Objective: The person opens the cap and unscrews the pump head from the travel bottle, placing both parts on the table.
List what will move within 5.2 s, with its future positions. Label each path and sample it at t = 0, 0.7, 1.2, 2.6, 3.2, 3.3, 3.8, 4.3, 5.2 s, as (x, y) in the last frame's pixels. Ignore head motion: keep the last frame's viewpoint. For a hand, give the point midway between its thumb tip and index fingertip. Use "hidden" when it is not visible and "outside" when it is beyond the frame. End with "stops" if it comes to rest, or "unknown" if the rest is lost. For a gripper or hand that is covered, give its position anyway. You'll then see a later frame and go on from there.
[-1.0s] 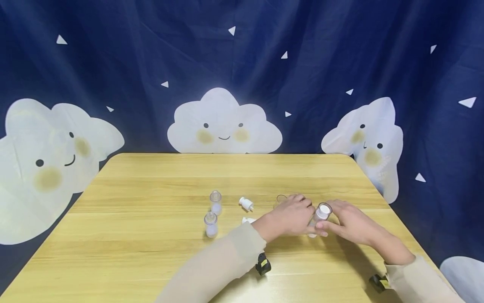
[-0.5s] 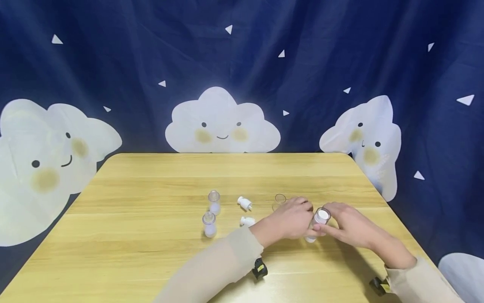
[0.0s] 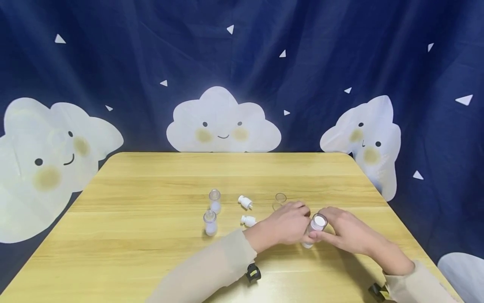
translucent purple travel bottle: (310, 239) (302, 244) (293, 247) (250, 255) (231, 260) (227, 259) (211, 260) (206, 256) (206, 256)
clear plastic cap: (318, 224) (309, 234) (300, 235) (253, 239) (232, 245) (228, 246) (210, 248) (205, 246) (204, 246)
white pump head: (318, 224) (309, 234) (299, 235) (253, 239) (233, 246) (228, 246) (211, 249) (205, 247) (205, 247)
left hand: (311, 236) (301, 244) (291, 249) (255, 251) (233, 257) (229, 257) (216, 259) (209, 262) (208, 261)
right hand: (314, 232) (304, 244) (295, 246) (248, 247) (230, 257) (226, 257) (206, 256) (204, 255) (203, 253)

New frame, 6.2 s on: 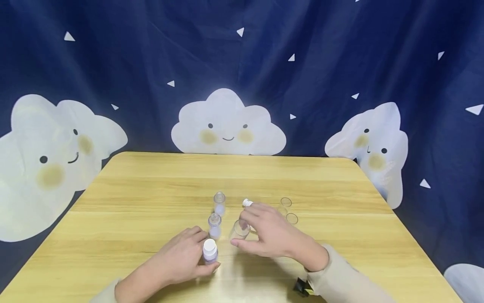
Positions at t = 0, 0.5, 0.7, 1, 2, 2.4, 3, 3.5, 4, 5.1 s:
clear plastic cap: (240, 232) (270, 234) (278, 236) (286, 239) (300, 240) stops
right hand: (237, 238) (267, 240) (275, 242) (284, 246) (301, 246) (299, 241) (284, 233) (252, 237) (227, 244) (207, 254)

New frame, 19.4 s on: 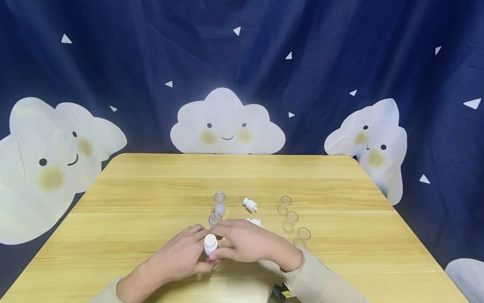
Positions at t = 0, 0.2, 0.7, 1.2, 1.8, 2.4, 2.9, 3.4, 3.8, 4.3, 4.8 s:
white pump head: (211, 244) (211, 245) (211, 244) (210, 244) (210, 243) (213, 238) (226, 229) (240, 229) (248, 231) (256, 240) (260, 246)
right hand: (207, 252) (207, 250) (208, 249) (206, 251) (208, 252) (208, 246) (221, 235) (236, 234) (245, 235) (255, 243) (262, 252)

